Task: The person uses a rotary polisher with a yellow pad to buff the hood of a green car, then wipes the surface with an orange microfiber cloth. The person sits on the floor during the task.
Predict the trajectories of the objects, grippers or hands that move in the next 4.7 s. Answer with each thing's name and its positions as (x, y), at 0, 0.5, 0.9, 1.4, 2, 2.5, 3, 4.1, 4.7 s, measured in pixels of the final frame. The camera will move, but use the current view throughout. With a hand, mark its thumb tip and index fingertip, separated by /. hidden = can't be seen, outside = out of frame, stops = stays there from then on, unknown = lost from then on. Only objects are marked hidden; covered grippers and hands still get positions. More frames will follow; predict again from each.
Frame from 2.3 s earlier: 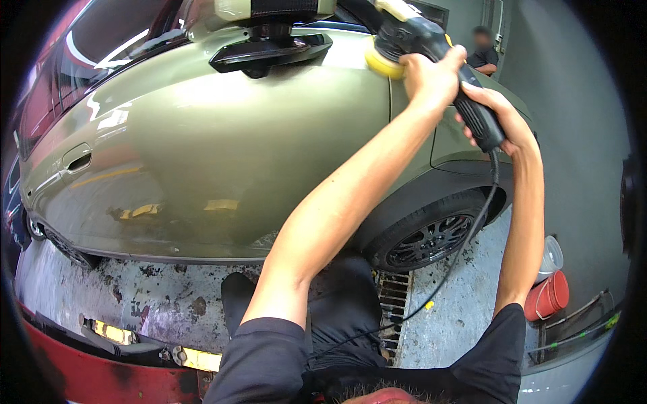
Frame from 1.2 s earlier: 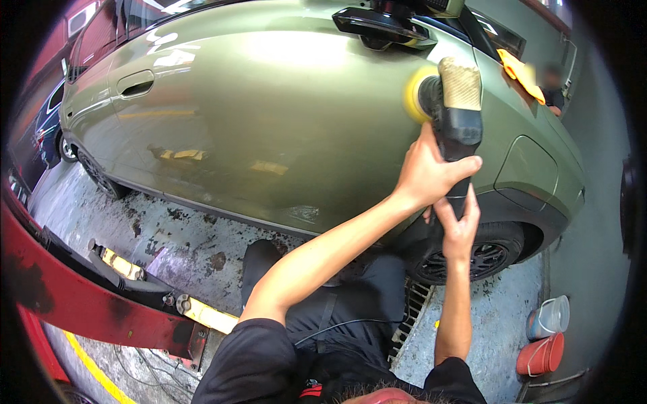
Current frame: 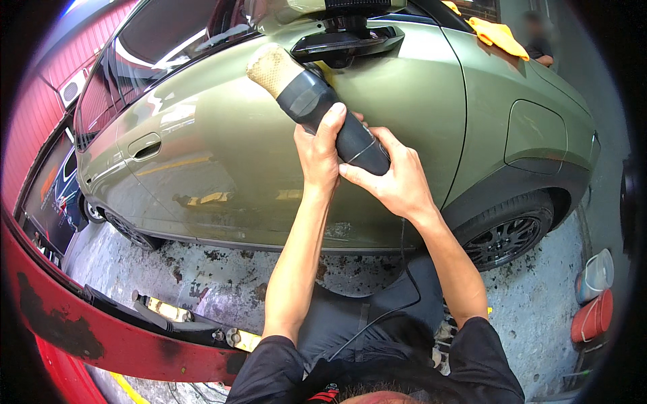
black rotary polisher with yellow pad: (313, 105) (257, 101) (204, 121) (332, 147) (277, 162) (436, 170) (247, 190) (263, 209) (462, 210)
left hand: (335, 107)/(345, 112) (268, 99)/(289, 105) (207, 118)/(237, 118) (349, 179)/(339, 148) (300, 176)/(306, 166) (435, 216)/(412, 189) (251, 206)/(275, 184) (274, 230)/(286, 204) (448, 248)/(426, 222)
right hand: (343, 171)/(363, 137) (278, 161)/(304, 131) (234, 169)/(252, 136) (320, 208)/(341, 190) (303, 216)/(320, 177) (400, 227)/(414, 208) (292, 232)/(295, 193) (298, 244)/(303, 216) (412, 252)/(423, 235)

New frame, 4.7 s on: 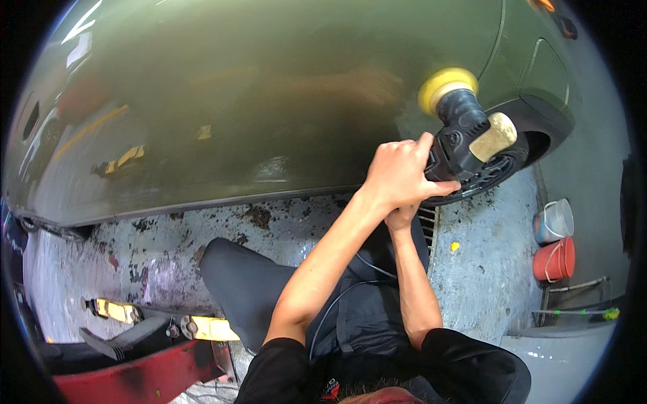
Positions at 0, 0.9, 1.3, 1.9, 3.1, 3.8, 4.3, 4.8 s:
black rotary polisher with yellow pad: (463, 141) (247, 154) (443, 148) (193, 174) (225, 174) (406, 174) (257, 178) (272, 185)
left hand: (456, 190)/(421, 153) (295, 172)/(265, 151) (428, 191)/(405, 159) (226, 186)/(208, 170) (265, 194)/(244, 180) (398, 209)/(386, 183) (295, 203)/(272, 181) (314, 203)/(292, 185)
right hand: (394, 191)/(401, 167) (295, 201)/(301, 158) (365, 199)/(376, 175) (243, 206)/(246, 175) (262, 212)/(268, 183) (356, 204)/(361, 190) (279, 210)/(287, 185) (294, 210)/(301, 184)

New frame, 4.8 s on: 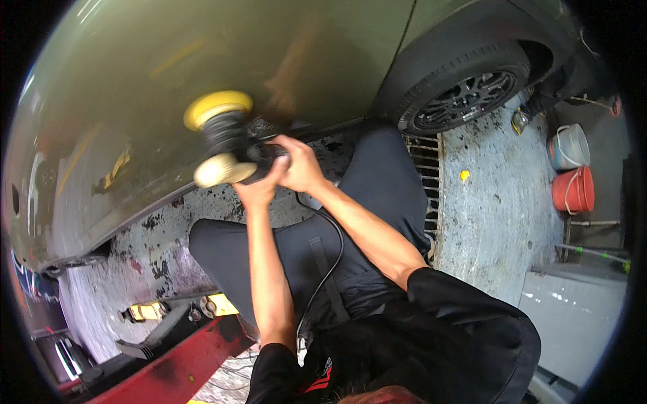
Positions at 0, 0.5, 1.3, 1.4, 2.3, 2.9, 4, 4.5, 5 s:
black rotary polisher with yellow pad: (238, 149) (369, 111) (183, 175) (160, 157) (199, 150) (153, 76) (301, 102) outside outside
left hand: (284, 158)/(259, 144) (362, 150)/(339, 124) (196, 168)/(200, 148) (174, 143)/(174, 130) (213, 137)/(217, 122) (173, 48)/(186, 51) (341, 87)/(330, 80) (445, 12)/(405, 8) outside
right hand: (269, 168)/(270, 140) (325, 152)/(325, 132) (247, 169)/(221, 136) (233, 156)/(200, 112) (274, 134)/(225, 101) (257, 101)/(231, 22) (392, 98)/(347, 51) (424, 63)/(419, 4) (498, 26)/outside

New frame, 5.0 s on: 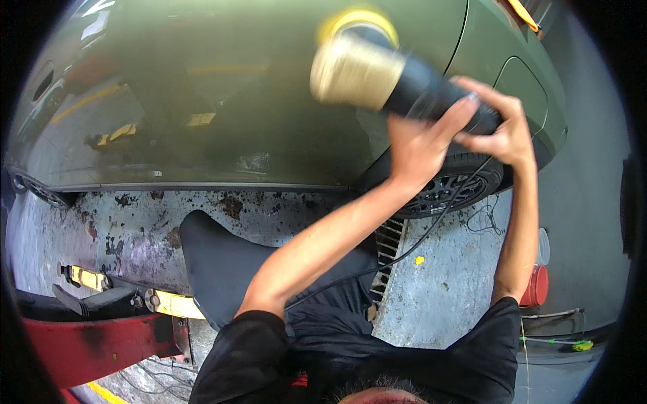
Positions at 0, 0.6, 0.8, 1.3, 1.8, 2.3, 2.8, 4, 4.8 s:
black rotary polisher with yellow pad: (404, 83) (380, 173) (451, 97) (414, 153) (494, 83) (413, 156) (318, 180) (182, 219) (173, 251)
orange microfiber cloth: (523, 14) (523, 14) (523, 14) (523, 14) (523, 14) (523, 14) (523, 14) (523, 14) (509, 2)
left hand: (468, 106)/(457, 98) (417, 191)/(411, 176) (502, 123)/(493, 117) (453, 189)/(444, 172) (527, 126)/(506, 99) (443, 196)/(431, 170) (350, 206)/(343, 187) (179, 238)/(191, 205) (171, 253)/(179, 236)
right hand: (463, 138)/(457, 82) (434, 193)/(424, 157) (487, 148)/(488, 101) (439, 198)/(446, 158) (495, 147)/(500, 113) (420, 201)/(434, 166) (349, 208)/(354, 176) (282, 188)/(300, 162) (530, 14)/(524, 9)

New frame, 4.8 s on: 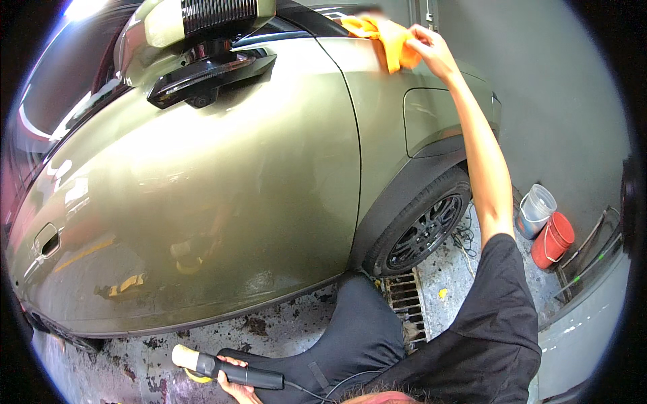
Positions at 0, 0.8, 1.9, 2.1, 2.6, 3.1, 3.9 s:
orange microfiber cloth: (387, 38) (408, 49) (348, 73) (386, 68) (352, 68) (362, 64) (359, 67)
right hand: (406, 35)/(401, 33) (406, 14)/(427, 7) (303, 39)/(295, 26) (366, 21)/(365, 12) (302, 39)/(295, 28) (315, 38)/(304, 29) (320, 43)/(305, 36)

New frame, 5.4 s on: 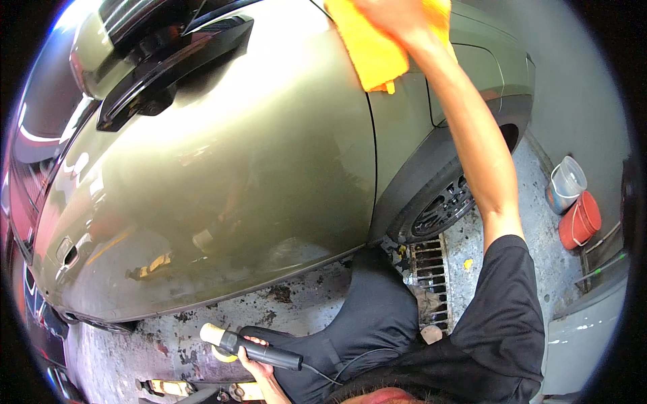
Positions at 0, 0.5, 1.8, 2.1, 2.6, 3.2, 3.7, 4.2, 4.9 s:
orange microfiber cloth: (379, 42) (370, 39) (332, 74) (336, 59) (332, 76) (328, 75) (327, 81) (324, 82) (332, 68)
right hand: outside (304, 7)/outside (269, 30)/(276, 23) (270, 14)/(270, 8) (279, 17)/(283, 12) (269, 26)/(261, 15) (262, 30)/(256, 11) (269, 35)/(261, 15) (276, 8)/outside

